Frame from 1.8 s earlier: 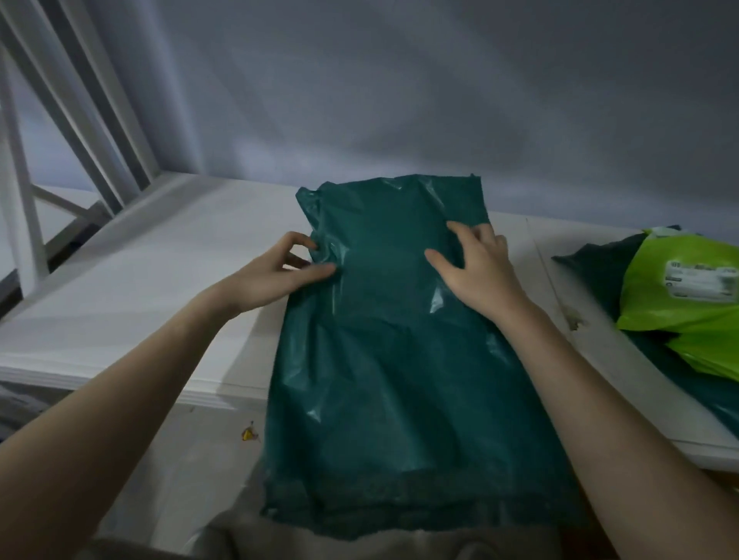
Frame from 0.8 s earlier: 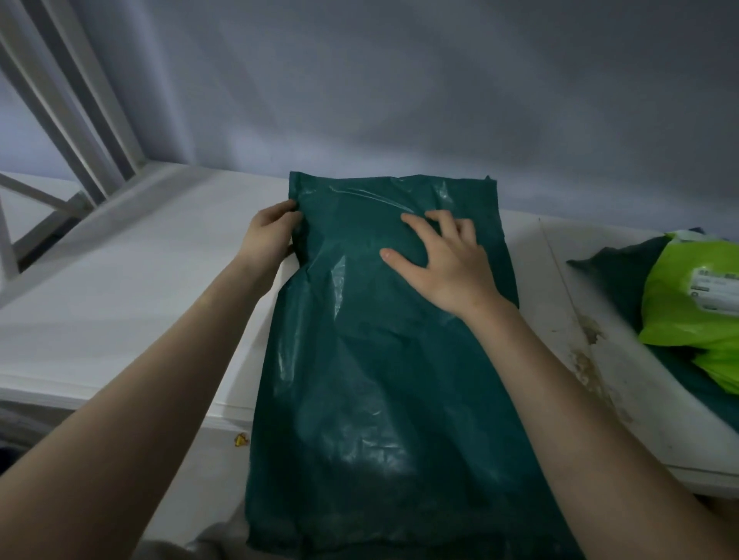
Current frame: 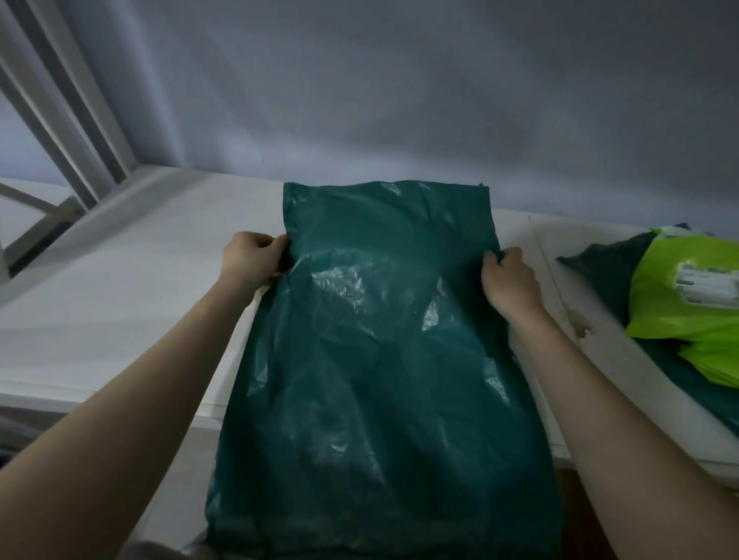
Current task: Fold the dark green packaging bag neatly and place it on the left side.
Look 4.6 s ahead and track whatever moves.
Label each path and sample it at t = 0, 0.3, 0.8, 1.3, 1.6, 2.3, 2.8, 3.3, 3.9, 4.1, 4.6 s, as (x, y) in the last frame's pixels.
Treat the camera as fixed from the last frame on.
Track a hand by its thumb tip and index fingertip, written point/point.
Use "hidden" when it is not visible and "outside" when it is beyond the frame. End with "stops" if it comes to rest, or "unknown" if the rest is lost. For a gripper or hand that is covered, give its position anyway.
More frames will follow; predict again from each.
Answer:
dark green packaging bag: (383, 358) (381, 353) (374, 354) (379, 359) (379, 362) (307, 308) (376, 313) (381, 320) (383, 312) stops
left hand: (287, 232)/(289, 257) (260, 235)/(259, 240) (253, 236)/(256, 234) (346, 224)/(338, 201) (370, 295)/(378, 232) (408, 277)/(388, 253) (357, 286)/(389, 259) (282, 265)/(267, 296) (253, 252)/(276, 238) (268, 255)/(260, 238) (244, 307)/(240, 338)
right hand: (490, 252)/(495, 262) (498, 252)/(492, 260) (493, 270)/(491, 284) (455, 231)/(455, 207) (406, 257)/(396, 217) (424, 271)/(398, 255) (463, 260)/(464, 246) (500, 274)/(502, 293) (529, 276)/(515, 282) (511, 275)/(507, 287) (517, 322)/(515, 334)

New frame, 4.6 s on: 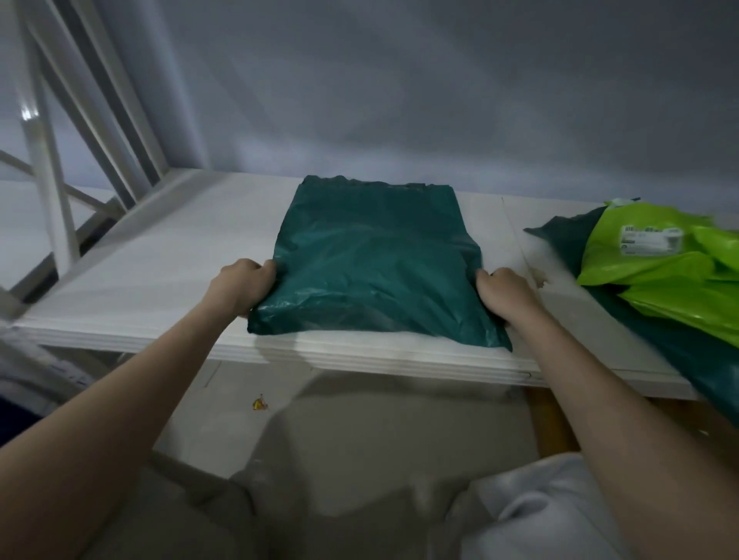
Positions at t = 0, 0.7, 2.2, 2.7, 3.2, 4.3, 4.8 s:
dark green packaging bag: (375, 263) (372, 256) (378, 280) (379, 275) (380, 269) (395, 252) (389, 265)
left hand: (269, 263)/(265, 290) (265, 245)/(257, 254) (296, 212)/(301, 213) (295, 198)/(297, 201) (289, 191)/(292, 193) (287, 200)/(313, 200) (301, 211)/(305, 188)
right hand: (481, 268)/(484, 283) (497, 271)/(491, 263) (460, 235)/(468, 237) (472, 216)/(470, 214) (471, 207)/(472, 209) (484, 192)/(469, 196) (488, 236)/(487, 200)

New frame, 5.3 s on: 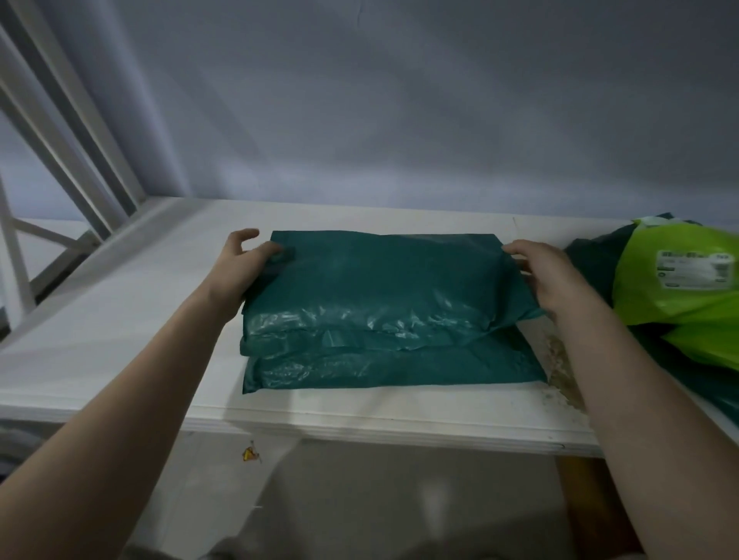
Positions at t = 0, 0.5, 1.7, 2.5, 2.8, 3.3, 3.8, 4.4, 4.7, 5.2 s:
dark green packaging bag: (387, 307) (389, 308) (394, 321) (389, 322) (388, 310) (393, 312) (401, 306) (406, 307) stops
left hand: (282, 242)/(265, 231) (272, 278)/(273, 289) (275, 341)/(258, 338) (379, 282)/(358, 246) (383, 273)/(358, 233) (302, 288)/(297, 252) (256, 340)/(278, 303) (306, 376)/(316, 355) (325, 388)/(322, 347) (323, 379)/(303, 345)
right hand: (501, 252)/(492, 254) (496, 276)/(500, 286) (522, 327)/(520, 343) (397, 275)/(405, 242) (403, 267)/(414, 235) (329, 314)/(328, 266) (315, 384)/(320, 335) (316, 393)/(322, 355) (319, 397)/(326, 354) (380, 382)/(394, 356)

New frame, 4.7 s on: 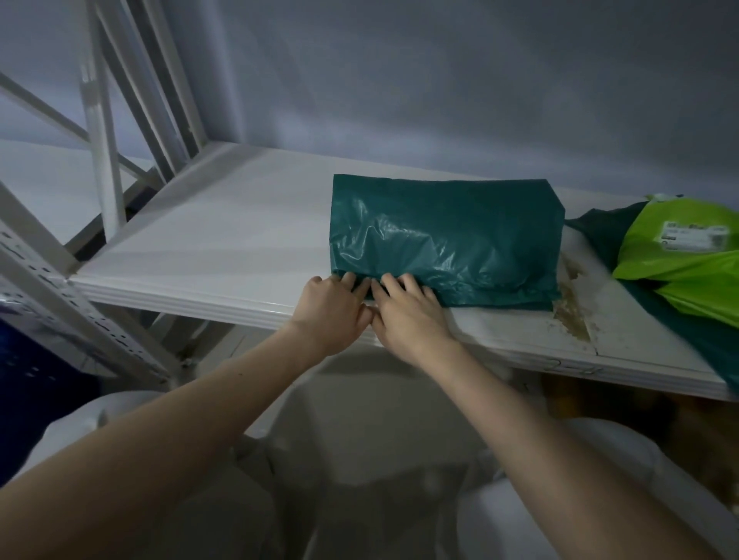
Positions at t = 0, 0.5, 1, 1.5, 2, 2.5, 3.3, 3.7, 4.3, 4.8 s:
dark green packaging bag: (445, 242) (441, 241) (422, 231) (420, 230) (419, 229) (408, 226) (376, 235) (357, 214) (264, 169) (231, 181)
left hand: (372, 299)/(369, 270) (370, 293)/(352, 269) (401, 285)/(388, 266) (446, 304)/(441, 275) (450, 308)/(442, 274) (413, 263)/(403, 266) (340, 229)/(317, 220) (351, 184)/(331, 179) (249, 150)/(226, 120) (202, 149)/(189, 122)
right hand: (368, 305)/(372, 276) (417, 298)/(427, 284) (439, 304)/(444, 284) (445, 303)/(447, 276) (491, 298)/(498, 299) (470, 260)/(472, 251) (409, 217)/(420, 204) (376, 209)/(393, 188) (269, 166)/(283, 151) (232, 173)/(256, 153)

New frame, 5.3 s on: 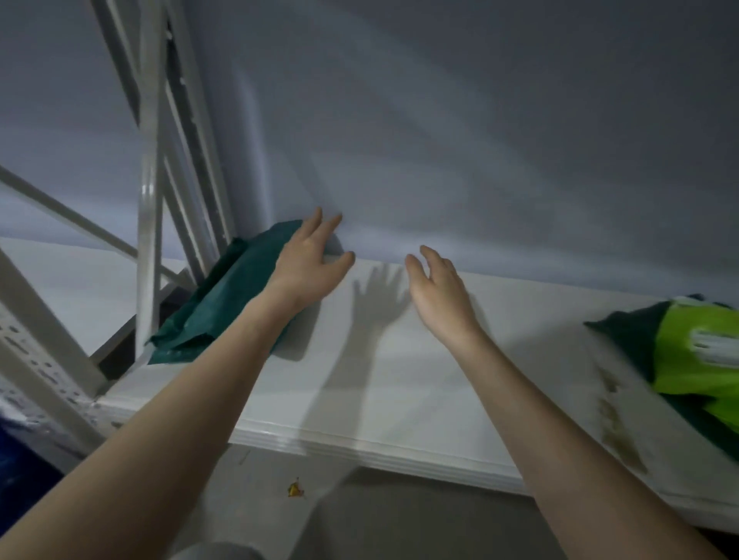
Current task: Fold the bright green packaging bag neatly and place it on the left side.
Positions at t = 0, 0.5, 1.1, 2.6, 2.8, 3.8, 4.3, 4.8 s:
bright green packaging bag: outside outside outside (501, 312) (443, 358) (438, 376) stops
left hand: (350, 249)/(339, 207) (584, 290)/(561, 250) outside (494, 318)/(458, 302) (427, 354)/(392, 324) (438, 379)/(428, 351) (430, 383)/(411, 345) (447, 429)/(435, 370)
right hand: (411, 254)/(420, 240) (729, 311)/(728, 289) outside (550, 333)/(589, 310) (484, 364)/(508, 334) (445, 385)/(456, 359) (440, 391)/(461, 350) (445, 424)/(453, 371)

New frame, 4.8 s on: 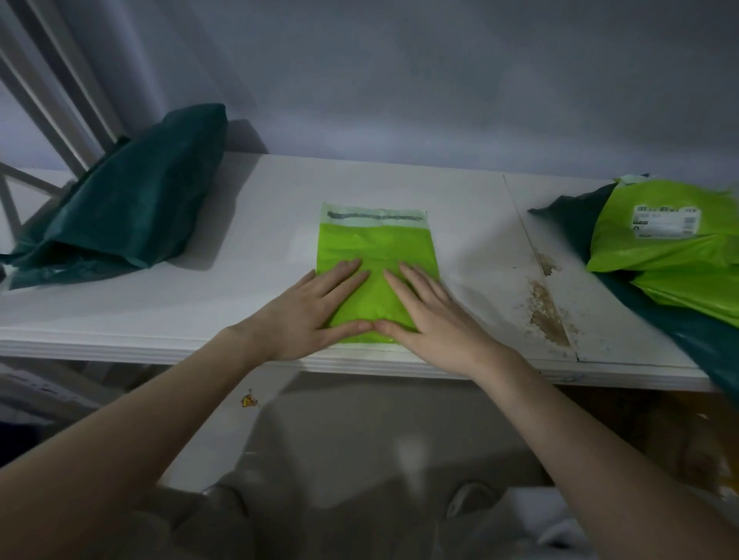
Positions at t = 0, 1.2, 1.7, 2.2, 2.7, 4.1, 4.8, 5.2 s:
bright green packaging bag: (375, 274) (386, 263) (383, 277) (384, 273) (386, 276) (390, 251) (395, 277) (403, 276)
left hand: (369, 323)/(365, 267) (361, 264)/(350, 239) (358, 240)/(350, 220) (354, 240)/(340, 215) (337, 250)/(333, 248) (336, 233)/(342, 233) (354, 254)/(354, 229) (361, 247)/(329, 232)
right hand: (373, 320)/(386, 267) (406, 261)/(417, 238) (406, 246)/(415, 224) (403, 237)/(413, 218) (418, 265)/(433, 261) (441, 243)/(438, 241) (439, 254)/(437, 231) (449, 243)/(459, 230)

